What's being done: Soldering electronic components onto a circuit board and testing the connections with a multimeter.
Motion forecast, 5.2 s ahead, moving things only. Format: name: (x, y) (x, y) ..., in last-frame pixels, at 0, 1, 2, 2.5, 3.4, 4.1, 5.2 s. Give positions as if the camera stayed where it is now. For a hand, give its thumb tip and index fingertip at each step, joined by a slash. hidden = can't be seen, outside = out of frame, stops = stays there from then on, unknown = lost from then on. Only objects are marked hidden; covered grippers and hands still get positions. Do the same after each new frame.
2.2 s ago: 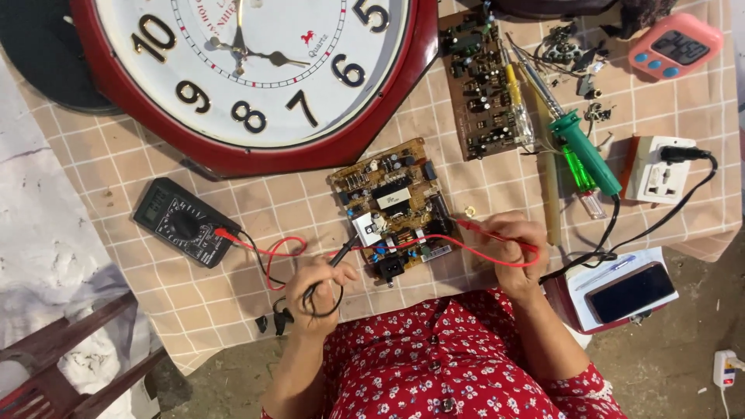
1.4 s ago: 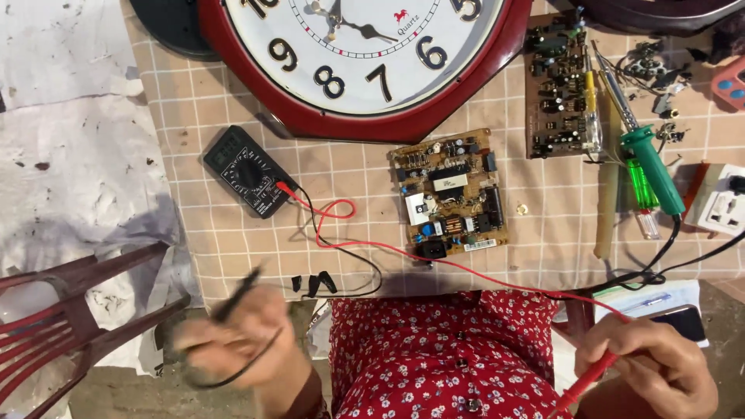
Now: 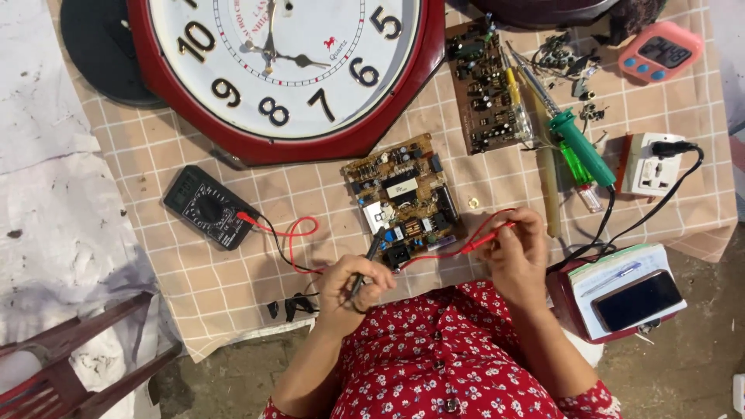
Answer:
yellow-brown circuit board: (403, 201) (403, 201) (403, 201) (403, 201) (400, 199) (400, 219) (388, 223)
red multimeter probe: (485, 239) (506, 230) (486, 239) (491, 235) (486, 198) (476, 275) (469, 280)
black multimeter probe: (367, 263) (354, 243) (347, 249) (348, 253) (342, 238) (331, 241) (320, 203)
left hand: (385, 286)/(380, 276) (371, 244)/(377, 234) (341, 256)/(354, 254) (354, 252)/(360, 250) (351, 232)/(360, 243) (348, 228)/(354, 242) (327, 210)/(332, 191)
right hand: (506, 227)/(513, 221) (511, 228)/(503, 233) (495, 247)/(502, 249) (509, 238)/(509, 239) (469, 218)/(468, 191) (466, 284)/(471, 286) (458, 293)/(451, 261)

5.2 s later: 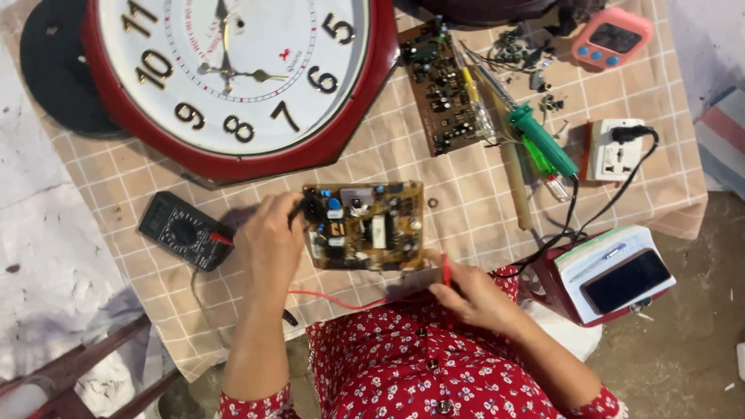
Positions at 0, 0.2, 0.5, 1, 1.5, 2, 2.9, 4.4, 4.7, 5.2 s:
yellow-brown circuit board: (364, 227) (372, 215) (383, 190) stops
red multimeter probe: (446, 277) (450, 263) (466, 224) (486, 313) (473, 211) (468, 210) (469, 208) (464, 208) stops
black multimeter probe: (293, 214) (306, 194) (312, 186) (284, 262) (368, 228) (359, 230) (318, 228) (320, 232) (323, 233) (330, 227)
left hand: (301, 220)/(304, 201) (306, 199)/(310, 190) (316, 191)/(313, 183) (283, 262)/(294, 243) (329, 238)/(333, 239) (364, 240)/(366, 239) (320, 231)/(319, 234) (318, 234)/(318, 238) (326, 233)/(324, 239) (329, 232)/(328, 234)
right hand: (435, 291)/(427, 260) (436, 269)/(427, 240) (455, 228)/(448, 199) (491, 319)/(495, 323) (487, 217)/(490, 216) (483, 216)/(484, 214) (487, 213)/(483, 215) (476, 211)/(474, 214) stops

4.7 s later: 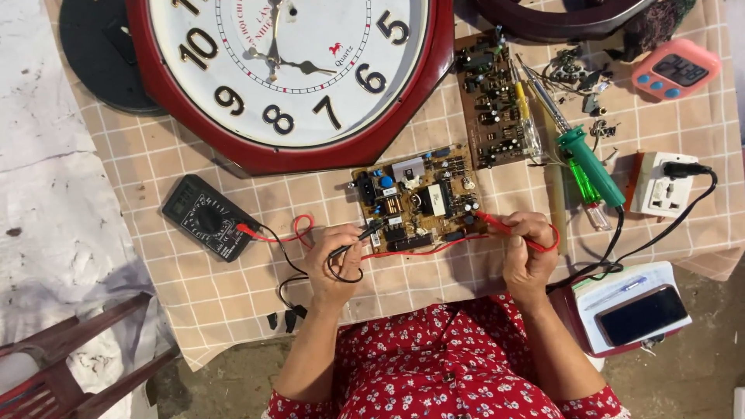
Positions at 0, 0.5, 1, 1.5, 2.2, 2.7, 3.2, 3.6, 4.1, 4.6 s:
red multimeter probe: (503, 226) (500, 224) (504, 225) (503, 226) (513, 239) (505, 237) stops
black multimeter probe: (355, 239) (363, 232) (364, 231) (361, 231) (370, 247) (358, 253) stops
left hand: (358, 239)/(355, 244) (361, 237)/(360, 240) (363, 235)/(361, 239) (361, 235)/(358, 239) (367, 251)/(363, 254) (358, 256)/(355, 260) (360, 255)/(356, 257) stops
right hand: (518, 233)/(513, 235) (519, 232)/(514, 232) (514, 230)/(511, 232) (514, 231)/(509, 233) (531, 246)/(525, 246) (526, 244)/(521, 245) (523, 244)/(520, 245) (525, 248)/(523, 247) (521, 246)/(517, 246) (519, 246)/(516, 245)

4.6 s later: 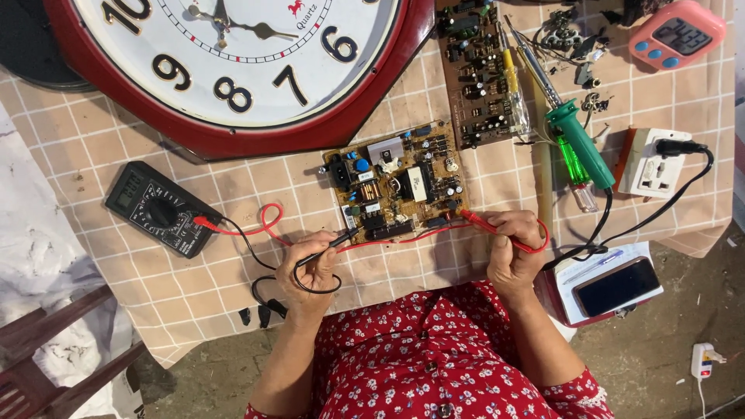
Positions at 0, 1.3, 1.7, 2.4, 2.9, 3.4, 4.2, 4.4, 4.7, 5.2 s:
red multimeter probe: (487, 227) (486, 234) (484, 235) (484, 237) (483, 235) (484, 235) (507, 216) (505, 195) (490, 183) (482, 170)
black multimeter probe: (333, 244) (338, 258) (338, 257) (339, 256) (339, 256) (338, 258) (327, 254) (314, 236) (319, 210) (318, 207)
left hand: (331, 247)/(326, 248) (340, 263)/(337, 263) (343, 262)/(339, 263) (341, 261)/(338, 263) (342, 262)/(338, 264) (342, 264)/(337, 266) (327, 254)/(325, 254) (307, 239)/(306, 238) (314, 217)/(310, 219) (320, 210)/(317, 213)
right hand: (503, 234)/(499, 232) (506, 239)/(501, 237) (502, 240)/(497, 238) (503, 242)/(498, 241) (502, 241)/(497, 241) (503, 241)/(498, 239) (533, 216)/(528, 217) (532, 204)/(526, 200) (508, 188)/(498, 187) (502, 176)/(497, 175)

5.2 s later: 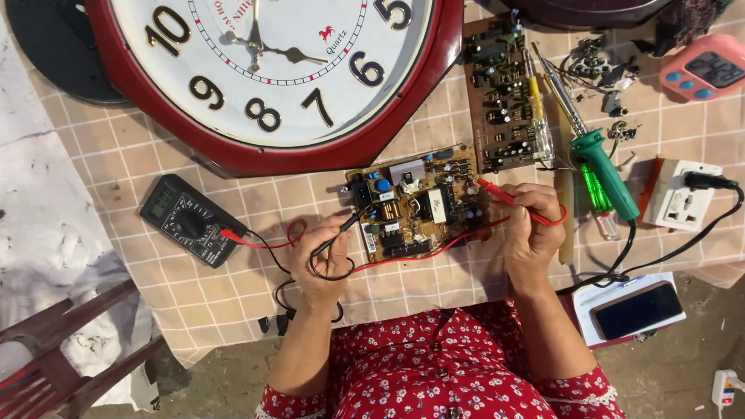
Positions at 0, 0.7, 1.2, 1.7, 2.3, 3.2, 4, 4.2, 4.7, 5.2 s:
black multimeter probe: (342, 227) (345, 229) (348, 223) (357, 221) (354, 221) (353, 222) (343, 223) (356, 209) (355, 203) (357, 199)
left hand: (344, 230)/(341, 232) (345, 234)/(342, 236) (353, 224)/(349, 227) (358, 223)/(353, 227) (355, 223)/(350, 226) (357, 223)/(351, 227) (349, 222)/(345, 226) (356, 210)/(353, 214) (357, 204)/(353, 209) (361, 198)/(358, 201)

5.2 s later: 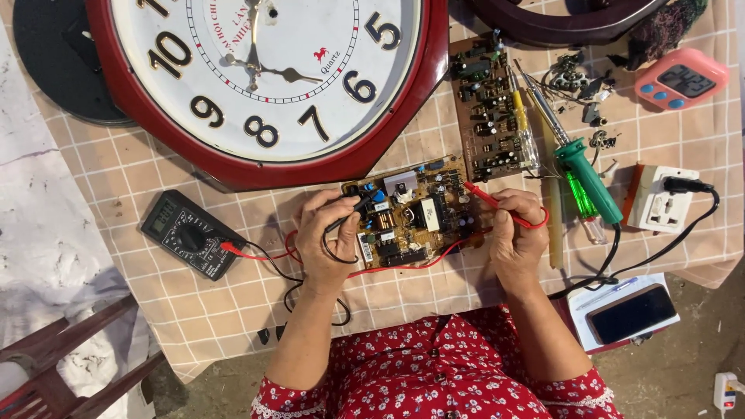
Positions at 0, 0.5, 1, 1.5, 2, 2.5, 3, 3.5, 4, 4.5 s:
right hand: (506, 208)/(502, 207) (517, 211)/(512, 210) (503, 204)/(499, 205) (514, 198)/(505, 200) (516, 200)/(509, 204) (507, 201)/(502, 202) (512, 204)/(504, 204) stops

